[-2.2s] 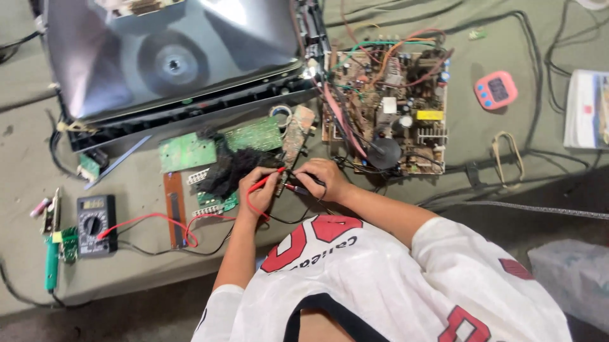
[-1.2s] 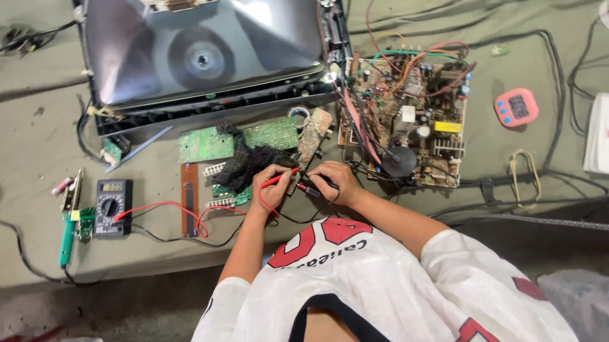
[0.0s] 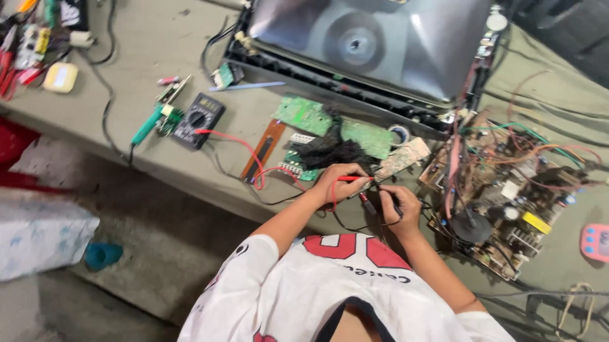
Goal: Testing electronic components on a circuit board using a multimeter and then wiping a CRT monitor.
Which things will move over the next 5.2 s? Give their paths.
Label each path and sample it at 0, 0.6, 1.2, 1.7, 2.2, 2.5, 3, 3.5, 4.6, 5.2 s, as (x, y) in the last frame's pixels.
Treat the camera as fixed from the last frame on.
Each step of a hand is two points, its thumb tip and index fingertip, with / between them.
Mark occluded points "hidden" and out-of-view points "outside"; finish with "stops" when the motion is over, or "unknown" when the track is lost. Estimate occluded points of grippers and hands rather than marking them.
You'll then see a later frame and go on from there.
right hand: (383, 190)/(380, 187) (387, 189)/(381, 189) (392, 192)/(390, 192) (393, 194)/(390, 194) (390, 194)/(388, 191) (391, 194)/(385, 191) (385, 195)/(382, 190) (390, 190)/(385, 186) (391, 193)/(384, 191) (387, 192)/(384, 193)

